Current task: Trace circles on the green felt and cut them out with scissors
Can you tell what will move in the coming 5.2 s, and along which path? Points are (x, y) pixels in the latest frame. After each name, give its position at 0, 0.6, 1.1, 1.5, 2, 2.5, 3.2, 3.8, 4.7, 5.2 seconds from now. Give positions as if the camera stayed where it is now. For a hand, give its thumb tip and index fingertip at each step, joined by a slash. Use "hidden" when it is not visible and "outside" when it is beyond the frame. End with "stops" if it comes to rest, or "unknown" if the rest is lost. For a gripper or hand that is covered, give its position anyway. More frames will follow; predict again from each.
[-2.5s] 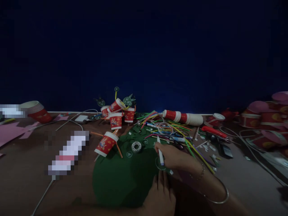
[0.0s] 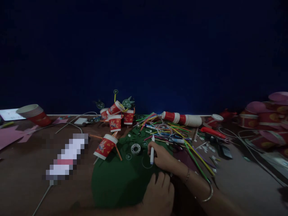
white marker pen: (153, 151) (152, 150) (168, 147) (164, 143) (164, 145) (158, 151) (140, 148) (148, 139) (157, 153) (157, 153)
small white tape roll: (135, 149) (135, 149) (135, 149) (135, 149) (135, 149) (135, 149) (135, 149) (143, 140) stops
left hand: (171, 190)/(169, 183) (160, 182)/(157, 182) (160, 182)/(158, 177) (162, 184)/(159, 180) (162, 184)/(159, 182) (162, 184)/(159, 181) (162, 185)/(161, 175) (162, 185)/(158, 181) stops
right hand: (156, 158)/(149, 153) (154, 157)/(149, 153) (159, 142)/(163, 147) (163, 136)/(158, 142) (157, 139)/(159, 145) (150, 149)/(154, 151) (135, 159)/(133, 147) (146, 145)/(142, 135) (149, 152)/(153, 154) (148, 152)/(152, 154)

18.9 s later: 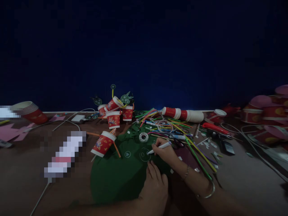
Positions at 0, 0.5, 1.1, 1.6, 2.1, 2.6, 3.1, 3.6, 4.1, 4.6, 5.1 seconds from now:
right hand: (152, 145)/(156, 149) (153, 146)/(157, 148) (154, 141)/(158, 145) (152, 144)/(157, 148) (153, 143)/(157, 147) (152, 144)/(156, 148) (153, 144)/(157, 148) (153, 143)/(157, 147) (154, 144)/(158, 147) (154, 144)/(158, 147) (156, 139)/(159, 146)

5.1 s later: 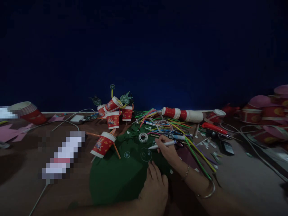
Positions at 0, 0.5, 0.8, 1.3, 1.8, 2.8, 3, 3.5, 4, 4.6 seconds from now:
white marker pen: (162, 145) (157, 150) stops
right hand: (155, 140)/(159, 146) (150, 148)/(154, 151) stops

